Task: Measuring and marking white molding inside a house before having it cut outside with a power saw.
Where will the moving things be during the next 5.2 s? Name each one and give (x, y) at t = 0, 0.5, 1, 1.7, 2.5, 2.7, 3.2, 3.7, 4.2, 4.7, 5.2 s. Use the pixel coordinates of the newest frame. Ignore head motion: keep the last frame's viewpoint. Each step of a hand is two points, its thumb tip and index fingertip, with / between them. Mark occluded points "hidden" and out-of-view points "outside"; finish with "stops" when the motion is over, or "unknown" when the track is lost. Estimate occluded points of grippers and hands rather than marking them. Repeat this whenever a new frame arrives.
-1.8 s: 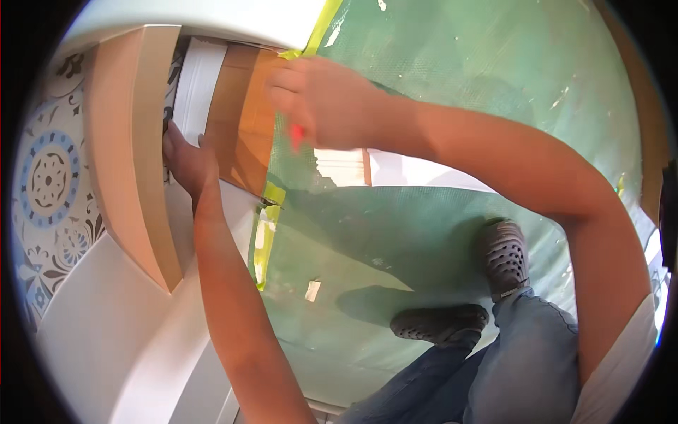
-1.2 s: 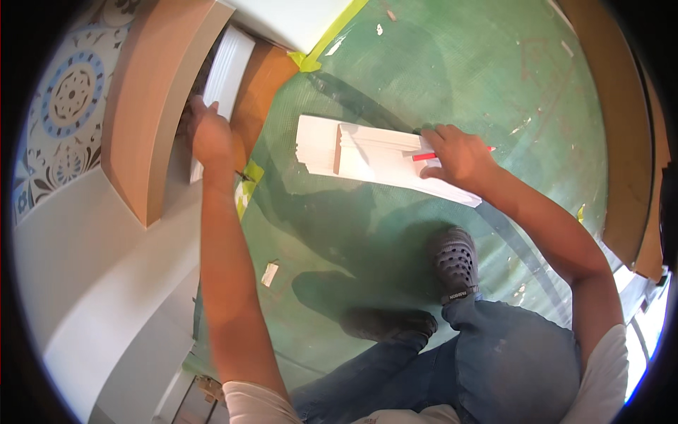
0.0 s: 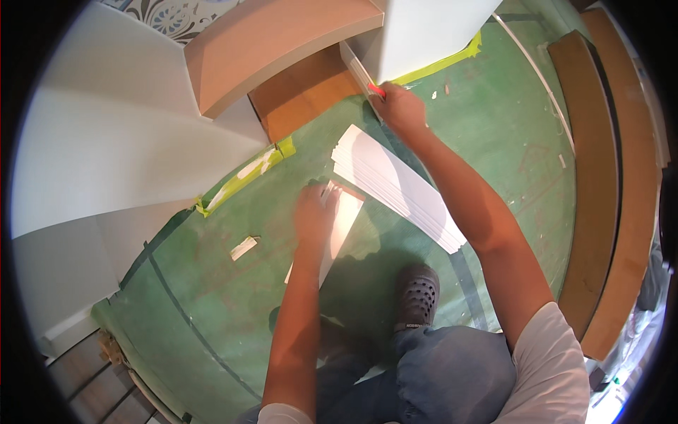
red pencil: (379, 92) (369, 82) (383, 94) (384, 90) (379, 85) (395, 113) (414, 190) (404, 173) (376, 200) (346, 248) (264, 235)
white molding piece with mitered end: (333, 230) (332, 230) (322, 253) stops
short white molding piece: (360, 77) (356, 62) (359, 62) (361, 59) (361, 60) (356, 64) stops
long white molding piece: (400, 187) (400, 187) (400, 187) (400, 187) (400, 187) (400, 187) (393, 182) (397, 185) (332, 221) (239, 267) (184, 243)
left hand: (333, 195)/(324, 193) (340, 196)/(329, 188) (338, 200)/(328, 189) (336, 202)/(327, 189) (339, 199)/(329, 188) (339, 197)/(329, 186) (341, 194)/(330, 184) (338, 196)/(331, 193) (337, 224)/(328, 203) (241, 271)/(245, 259) (204, 253)/(182, 243)
right hand: (374, 97)/(384, 98) (364, 82)/(377, 85) (367, 91)/(381, 92) (370, 85)/(380, 90) (373, 89)/(385, 92) (383, 120)/(396, 118) (398, 208)/(406, 162) (401, 205)/(402, 156) (358, 208)/(363, 201) (339, 252)/(332, 238) (259, 242)/(263, 229)

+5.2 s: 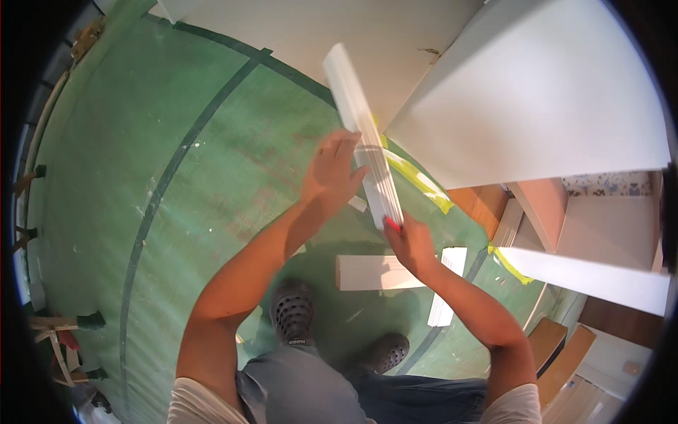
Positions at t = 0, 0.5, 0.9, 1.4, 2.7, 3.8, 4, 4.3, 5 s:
red pencil: (394, 226) (378, 124) (386, 157) (385, 184) (446, 285) (428, 233) (413, 230) (421, 221) (439, 219)
long white molding piece: (366, 143) (395, 83) (408, 88) (408, 97) (369, 129) stops
medium white molding piece: (447, 287) (447, 287) (447, 287) (447, 287) (440, 280) (431, 199) (415, 192) (411, 169) (407, 162)
left hand: (354, 167)/(361, 138) (372, 135)/(380, 115) (386, 133)/(395, 112) (376, 144)/(384, 124) (362, 144)/(361, 121) (364, 188)/(370, 171) (370, 176)/(369, 165) (369, 151)/(369, 144) (372, 137)/(363, 123)
right hand: (388, 224)/(394, 220) (374, 123)/(380, 136) (383, 157)/(393, 145) (381, 180)/(387, 160) (429, 296)/(454, 285) (432, 213)/(431, 212) (421, 208)/(419, 208) (427, 200)/(423, 197) (435, 201)/(434, 199)

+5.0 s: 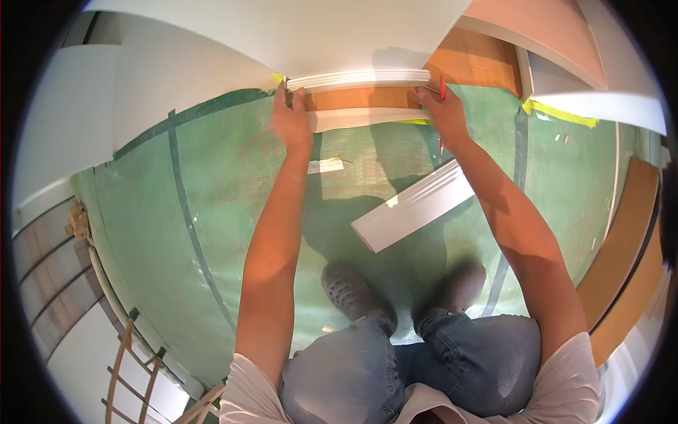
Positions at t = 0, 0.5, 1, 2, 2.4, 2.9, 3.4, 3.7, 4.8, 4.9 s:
red pencil: (442, 108) (439, 102) (438, 93) (450, 104) (442, 103) (447, 104) (443, 105) (437, 107) (507, 211) (504, 226)
long white molding piece: (290, 84) (290, 84) (290, 84) (290, 84) (290, 84) (290, 84) (284, 33) (289, 33) hidden hidden
medium white molding piece: (358, 78) (358, 81) (358, 79) (378, 75) (376, 77) (401, 72) (375, 71) (375, 72) (358, 77) (361, 74)
left hand: (300, 90)/(283, 86) (307, 92)/(292, 91) (311, 89)/(298, 96) (322, 94)/(306, 90) (311, 98)/(307, 91) (301, 100)/(294, 89) (311, 90)/(297, 70) (313, 90)/(299, 72) (312, 94)/(285, 77) (315, 101)/(286, 80)
right hand: (421, 94)/(423, 89) (422, 98)/(426, 87) (426, 95)/(429, 84) (443, 91)/(441, 88) (436, 88)/(437, 88) (439, 89)/(442, 87) (437, 88)/(440, 86) (432, 87)/(434, 90) (511, 214)/(509, 209) (507, 228)/(507, 223)

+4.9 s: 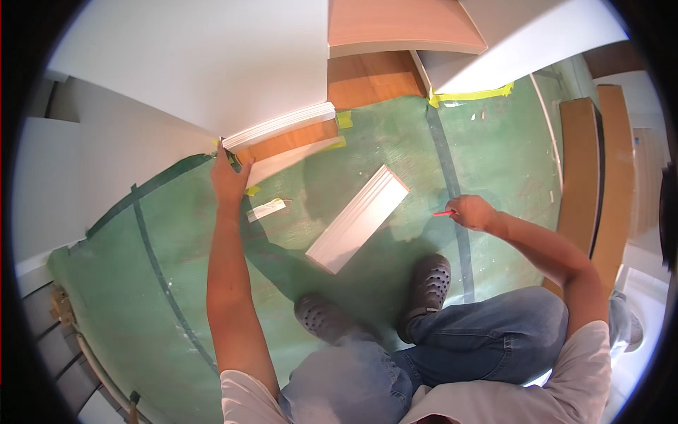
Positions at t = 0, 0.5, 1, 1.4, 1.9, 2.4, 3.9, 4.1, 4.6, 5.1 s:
red pencil: (446, 213) (434, 228) stops
long white molding piece: hidden hidden hidden (208, 95) (219, 99) (216, 103) (243, 97) (239, 102) (219, 106) (222, 108)
medium white molding piece: (279, 124) (277, 126) (277, 126) (277, 126) (281, 128) (299, 128) stops
left hand: (249, 157)/(223, 145) (238, 226)/(231, 197) (228, 240)/(224, 220) (226, 161)/(218, 137) (247, 149)/(236, 125) (246, 150)/(237, 127) (228, 73)/(230, 68) (229, 89)/(230, 80) (243, 152)/(230, 108) (245, 153)/(231, 108)
right hand: (452, 216)/(451, 212) (358, 144)/(351, 134) (324, 157)/(327, 153) (312, 144)/(325, 142) (281, 142)/(293, 143) (322, 125)/(369, 113) (326, 128)/(363, 116) stops

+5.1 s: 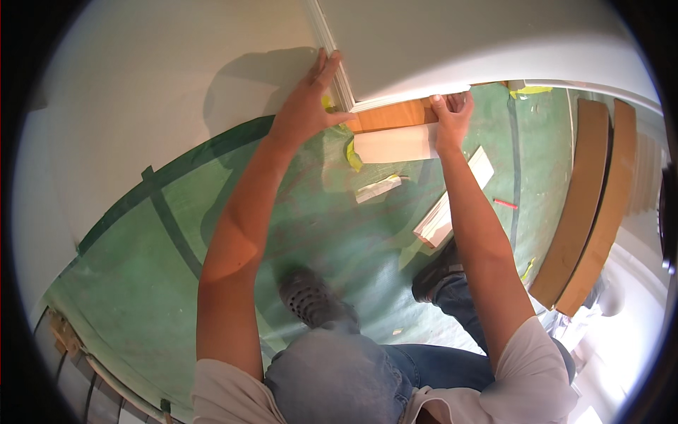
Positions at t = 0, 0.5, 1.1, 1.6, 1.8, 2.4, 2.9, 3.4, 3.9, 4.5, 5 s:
long white molding piece: (329, 51) (330, 50) (328, 47) (333, 53) (329, 55) (332, 56) (332, 59) (333, 67) (336, 78) (335, 76) (342, 79)

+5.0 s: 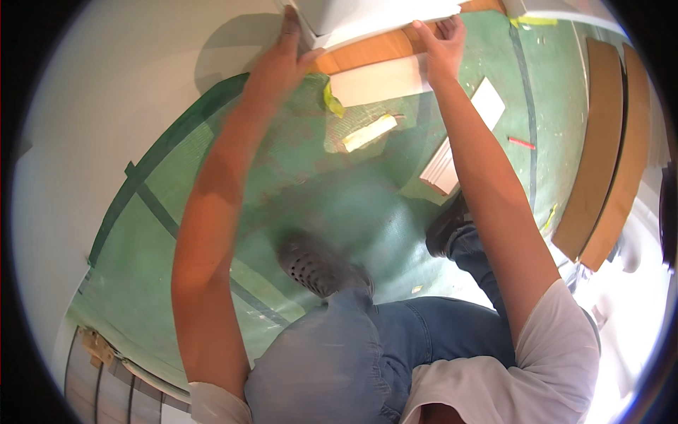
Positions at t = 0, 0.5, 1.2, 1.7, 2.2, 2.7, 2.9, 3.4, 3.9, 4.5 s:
long white molding piece: (302, 23) (289, 14) (294, 15) (293, 16) (285, 9) stops
left hand: (321, 50)/(287, 7) (322, 57)/(288, 16) (316, 62)/(294, 15) (320, 54)/(295, 13) (320, 58)/(294, 17) (318, 66)/(296, 21) (316, 68)/(293, 21) (321, 63)/(297, 21) (318, 63)/(301, 15) (322, 59)/(298, 14)

